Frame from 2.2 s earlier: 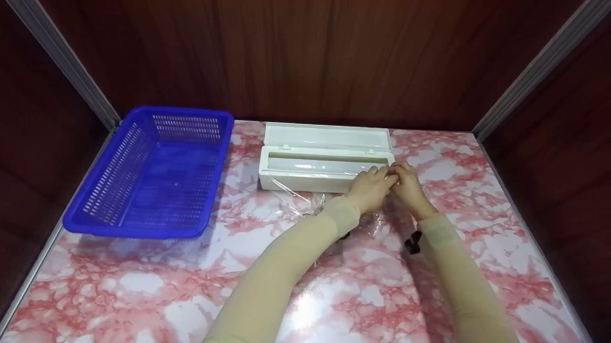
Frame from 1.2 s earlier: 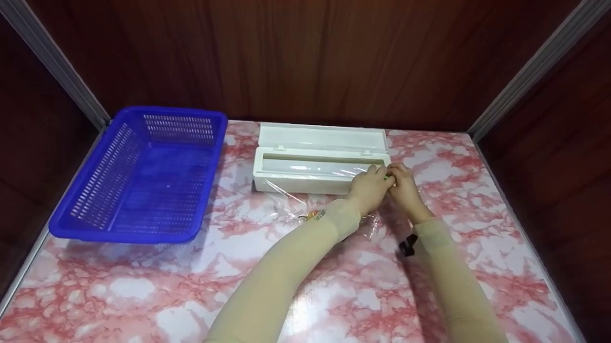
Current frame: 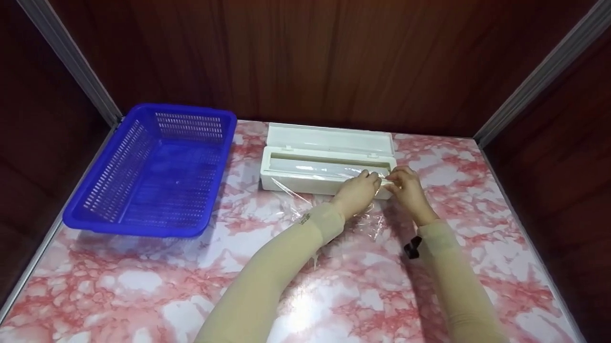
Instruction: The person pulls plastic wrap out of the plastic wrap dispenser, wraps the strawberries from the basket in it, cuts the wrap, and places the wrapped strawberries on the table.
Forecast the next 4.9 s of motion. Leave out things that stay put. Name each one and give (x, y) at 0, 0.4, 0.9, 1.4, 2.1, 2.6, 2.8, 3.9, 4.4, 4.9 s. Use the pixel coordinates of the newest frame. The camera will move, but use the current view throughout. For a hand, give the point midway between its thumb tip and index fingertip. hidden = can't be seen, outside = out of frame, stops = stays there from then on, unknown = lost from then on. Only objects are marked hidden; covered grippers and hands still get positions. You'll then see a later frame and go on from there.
clear plastic wrap sheet: (323, 202) (339, 211) (329, 210) (331, 209) (328, 209) (329, 209) (330, 208) (336, 209) (338, 209) (331, 210)
left hand: (379, 183) (353, 177) (310, 174) (300, 173) (277, 172) stops
right hand: (390, 179) (390, 179) (390, 179) (390, 179) (391, 179) (390, 179) (391, 178) (391, 177) (397, 173) (342, 207)

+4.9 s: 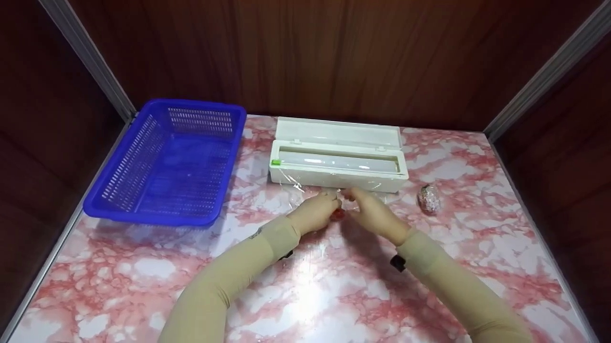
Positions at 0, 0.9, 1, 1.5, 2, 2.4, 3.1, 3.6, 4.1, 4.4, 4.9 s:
red and yellow strawberry: (337, 212) (337, 213) (336, 214) (331, 213) (329, 208) (327, 205) (330, 200) (333, 193) (329, 185) (328, 186) (323, 180)
clear plastic wrap sheet: (339, 202) (336, 204) (336, 205) (332, 204) (330, 202) (328, 199) (330, 198) (331, 192) (327, 184) (326, 185) (322, 180)
left hand: (339, 208) (337, 214) (336, 213) (331, 211) (330, 202) (328, 200) (323, 192) (323, 182) (327, 185) (334, 186) (327, 175)
right hand: (350, 200) (340, 214) (340, 213) (341, 204) (334, 208) (335, 202) (335, 194) (342, 187) (341, 180) (340, 179) (353, 172)

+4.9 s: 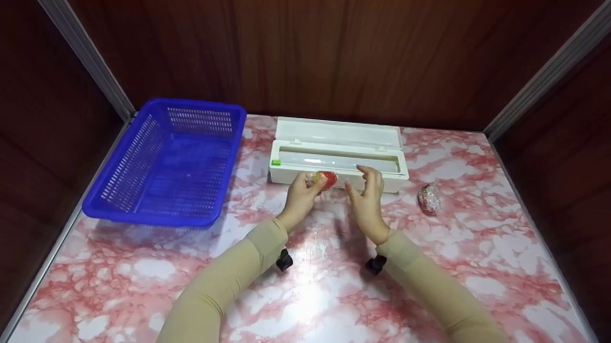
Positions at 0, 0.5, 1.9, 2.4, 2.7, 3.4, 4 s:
red and yellow strawberry: (324, 180) (331, 180) (333, 190) (334, 195) (336, 198) (376, 186) (453, 182)
clear plastic wrap sheet: (323, 180) (329, 180) (334, 188) (334, 194) (336, 197) (376, 186) (453, 182)
left hand: (327, 175) (332, 175) (336, 183) (334, 183) (339, 187) (327, 178) (325, 181)
right hand: (353, 172) (345, 179) (345, 181) (344, 191) (341, 192) (386, 180) (464, 175)

